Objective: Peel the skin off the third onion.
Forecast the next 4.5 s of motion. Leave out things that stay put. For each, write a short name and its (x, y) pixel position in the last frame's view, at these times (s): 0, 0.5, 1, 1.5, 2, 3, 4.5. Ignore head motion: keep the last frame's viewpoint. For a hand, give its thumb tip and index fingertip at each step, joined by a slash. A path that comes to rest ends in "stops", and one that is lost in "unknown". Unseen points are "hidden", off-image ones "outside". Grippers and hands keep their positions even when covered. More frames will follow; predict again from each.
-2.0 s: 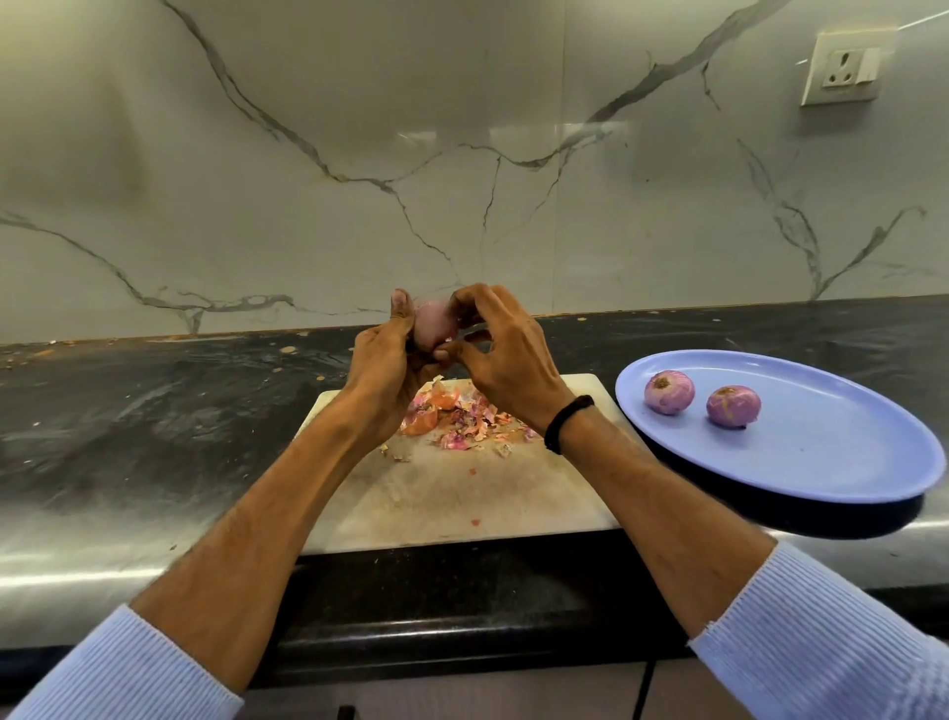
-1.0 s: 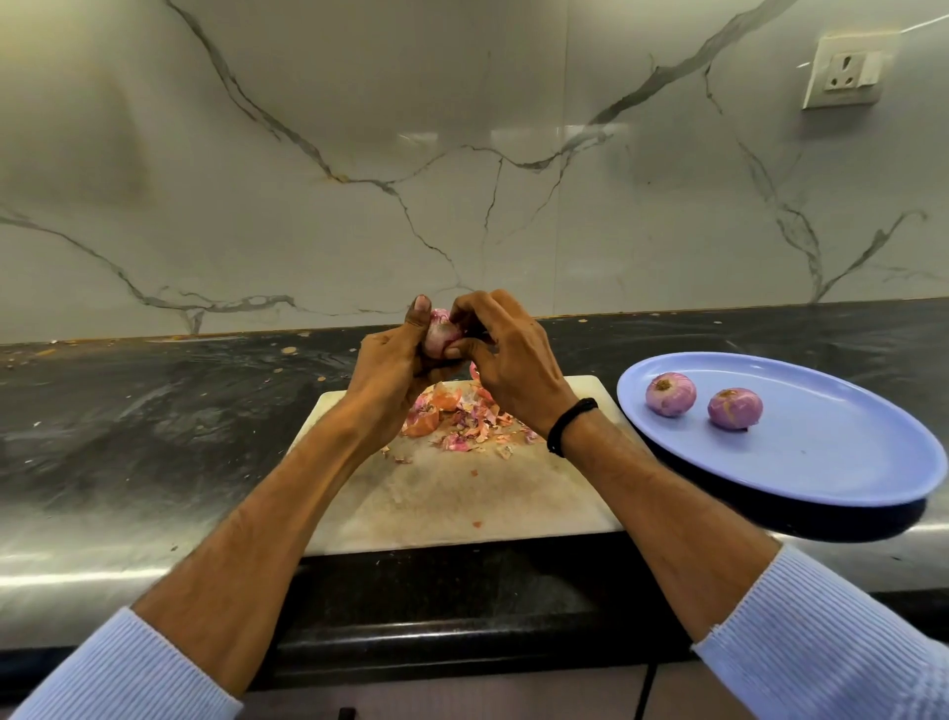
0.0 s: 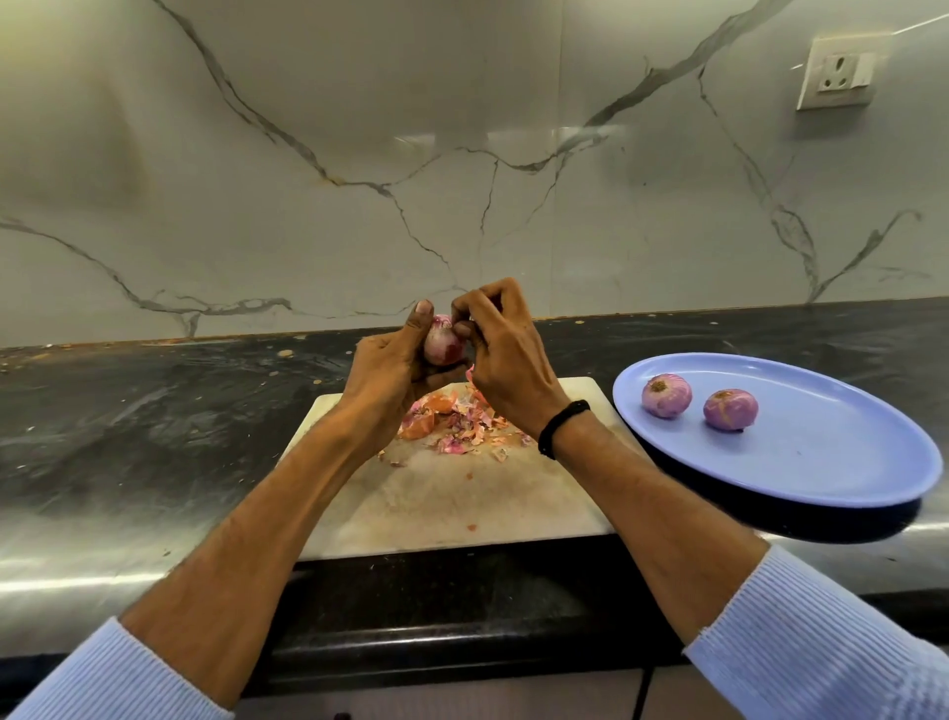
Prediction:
small red onion: (443, 340) (430, 338) (417, 336) (432, 329) (393, 313) (430, 318) (433, 322)
left hand: (427, 308)/(447, 342) (409, 308)/(432, 336) (399, 304)/(425, 334) (407, 306)/(436, 321) (370, 296)/(388, 304) (429, 307)/(426, 299) (428, 312)/(425, 303)
right hand: (471, 324)/(460, 320) (460, 350)/(455, 336) (454, 342)/(442, 318) (469, 333)/(461, 320) (482, 318)/(472, 310) (460, 338)/(457, 322) (452, 338)/(454, 309)

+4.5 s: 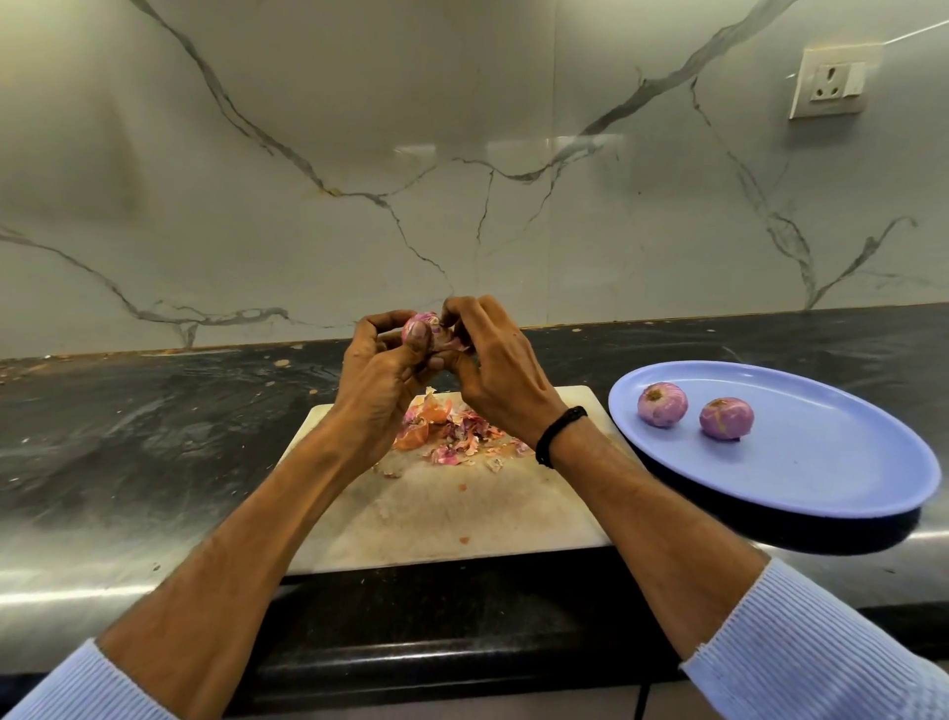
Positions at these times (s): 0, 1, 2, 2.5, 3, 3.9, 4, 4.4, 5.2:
left hand: (420, 323)/(418, 314) (422, 335)/(414, 317) (425, 329)/(407, 313) (410, 319)/(399, 309) (411, 321)/(410, 308) (390, 318)/(412, 310) (393, 319)/(415, 311) (405, 322)/(420, 316) (404, 325)/(420, 319)
right hand: (445, 349)/(446, 320) (445, 347)/(442, 319) (458, 326)/(450, 314) (474, 343)/(455, 332) (453, 328)/(447, 311) (422, 366)/(441, 310) (417, 363)/(442, 312) (451, 343)/(447, 320) (450, 345)/(447, 336)

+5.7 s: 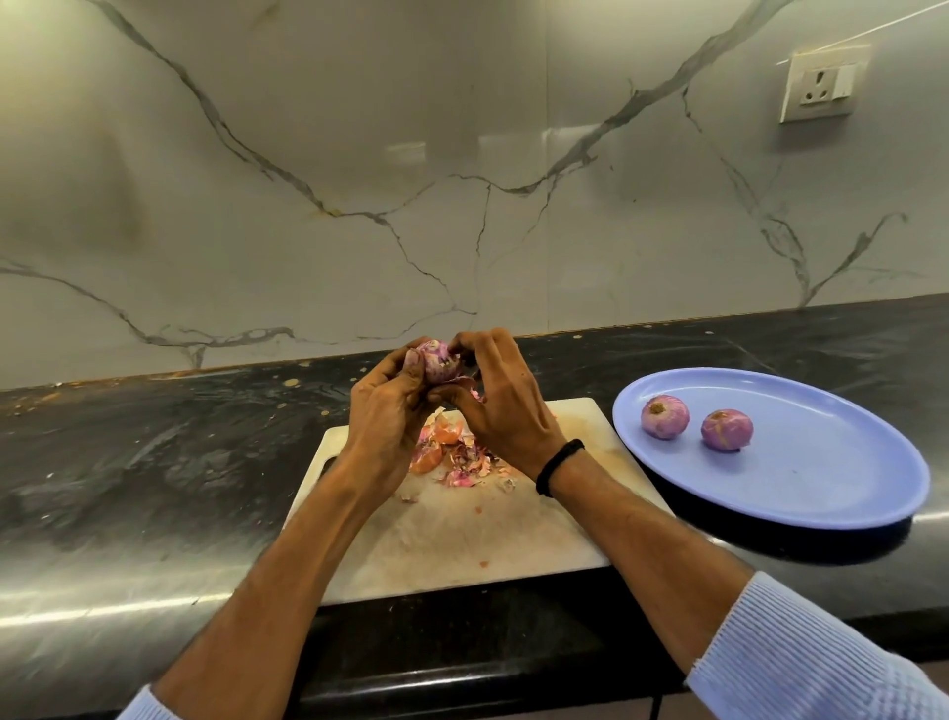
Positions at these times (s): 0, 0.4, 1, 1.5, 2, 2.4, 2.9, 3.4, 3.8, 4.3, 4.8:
small red onion: (436, 362) (434, 363) (429, 358) (436, 362) (400, 354) (428, 361) (418, 357) (420, 351) (430, 355) stops
left hand: (415, 356)/(431, 348) (416, 358)/(430, 353) (405, 353)/(429, 347) (433, 371)/(435, 338) (409, 358)/(389, 335) (430, 366)/(426, 342) (431, 364)/(412, 339) (402, 357)/(423, 344) (417, 357)/(436, 350) (422, 360)/(442, 357) (417, 358)/(435, 358)
right hand: (443, 381)/(459, 343) (454, 373)/(455, 351) (464, 356)/(459, 335) (464, 361)/(466, 350) (462, 368)/(455, 361) (464, 360)/(458, 346) (458, 371)/(450, 362) (455, 371)/(458, 332) (463, 357)/(461, 343) (466, 360)/(464, 347) (468, 380)/(453, 364)

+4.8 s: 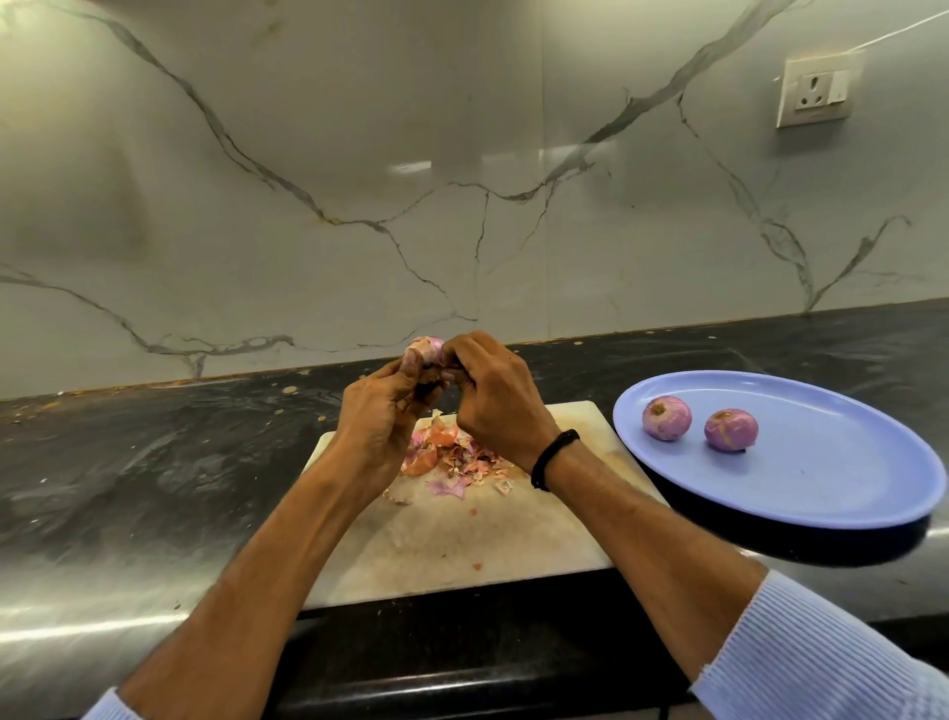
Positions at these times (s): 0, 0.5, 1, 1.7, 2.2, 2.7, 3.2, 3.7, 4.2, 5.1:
small red onion: (426, 356) (396, 347) (411, 352) (431, 360) (411, 352) (415, 355) (426, 358) (434, 361) (430, 356) (424, 356)
left hand: (411, 356)/(430, 357) (374, 355)/(407, 350) (386, 355)/(420, 356) (408, 349)/(440, 363) (390, 357)/(420, 358) (419, 383)/(410, 337) (423, 371)/(421, 336) (430, 373)/(431, 339) (427, 369)/(424, 337) (419, 359)/(419, 334)
right hand: (463, 379)/(447, 362) (466, 366)/(457, 358) (449, 374)/(463, 352) (453, 373)/(446, 348) (458, 364)/(460, 359) (465, 365)/(458, 349) (431, 381)/(446, 344) (445, 380)/(456, 355) (441, 383)/(449, 340) (435, 381)/(447, 363)

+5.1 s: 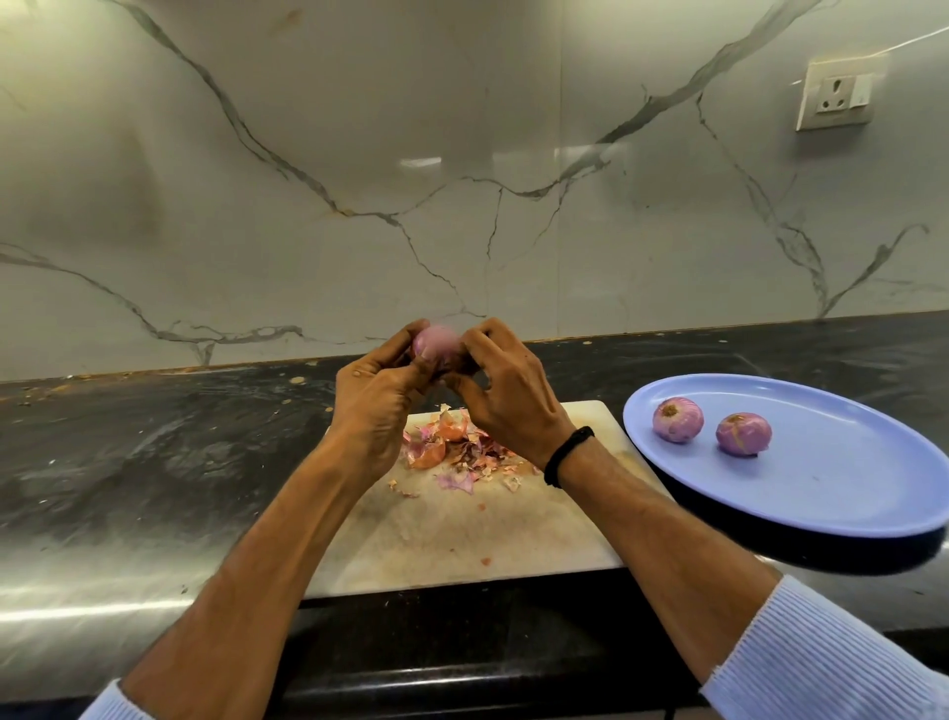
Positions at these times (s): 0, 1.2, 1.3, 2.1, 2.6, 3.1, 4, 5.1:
left hand: (433, 351)/(433, 327) (431, 347)/(434, 332) (428, 344)/(432, 334) (433, 350)/(435, 330) (425, 349)/(436, 337) (410, 349)/(426, 341) (419, 348)/(438, 341) (426, 354)/(450, 358)
right hand: (447, 375)/(460, 357) (485, 357)/(464, 343) (489, 358)/(467, 342) (465, 346)/(460, 335) (467, 360)/(454, 350) (481, 366)/(470, 320) (452, 373)/(459, 357) (425, 385)/(458, 353)

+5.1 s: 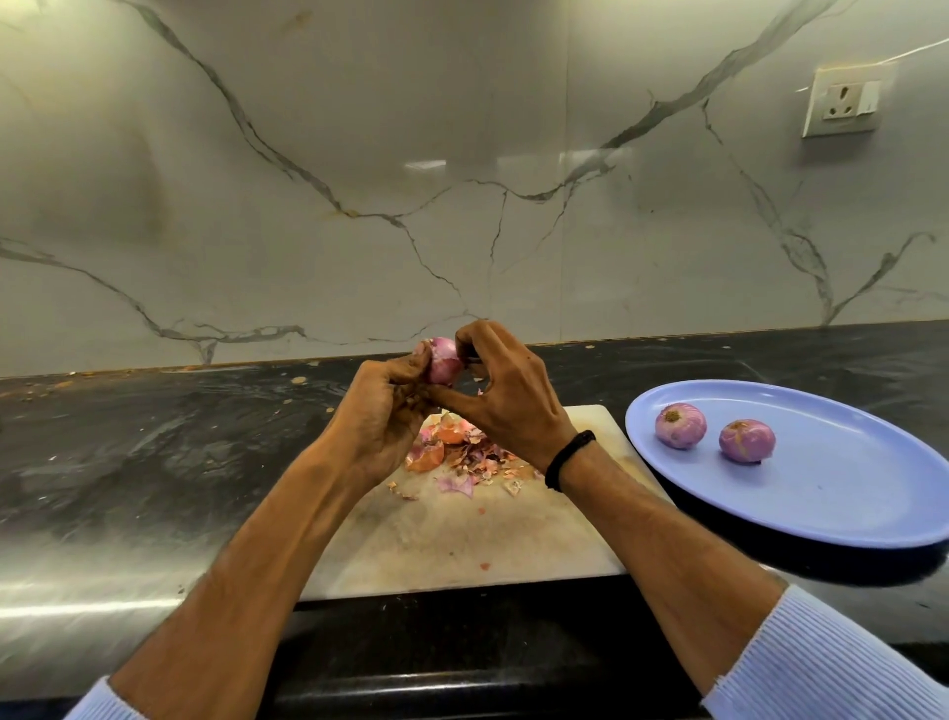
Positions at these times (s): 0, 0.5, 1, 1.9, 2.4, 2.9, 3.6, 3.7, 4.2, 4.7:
small red onion: (440, 359) (441, 363) (419, 349) (442, 369) (436, 369) (419, 355) (389, 342) (390, 341) (435, 360) (450, 372)
left hand: (427, 356)/(451, 360) (423, 360)/(447, 364) (399, 347)/(421, 346) (428, 359)/(436, 354) (423, 354)/(436, 356) (402, 349)/(418, 347) (375, 324)/(391, 334) (377, 324)/(389, 334) (419, 344)/(431, 351) (434, 359)/(446, 362)
right hand: (426, 387)/(459, 354) (426, 388)/(457, 362) (433, 372)/(451, 365) (427, 391)/(458, 359) (450, 381)/(462, 373) (471, 347)/(494, 345) (461, 367)/(475, 331) (452, 371)/(471, 325) (431, 386)/(452, 340) (447, 393)/(465, 362)

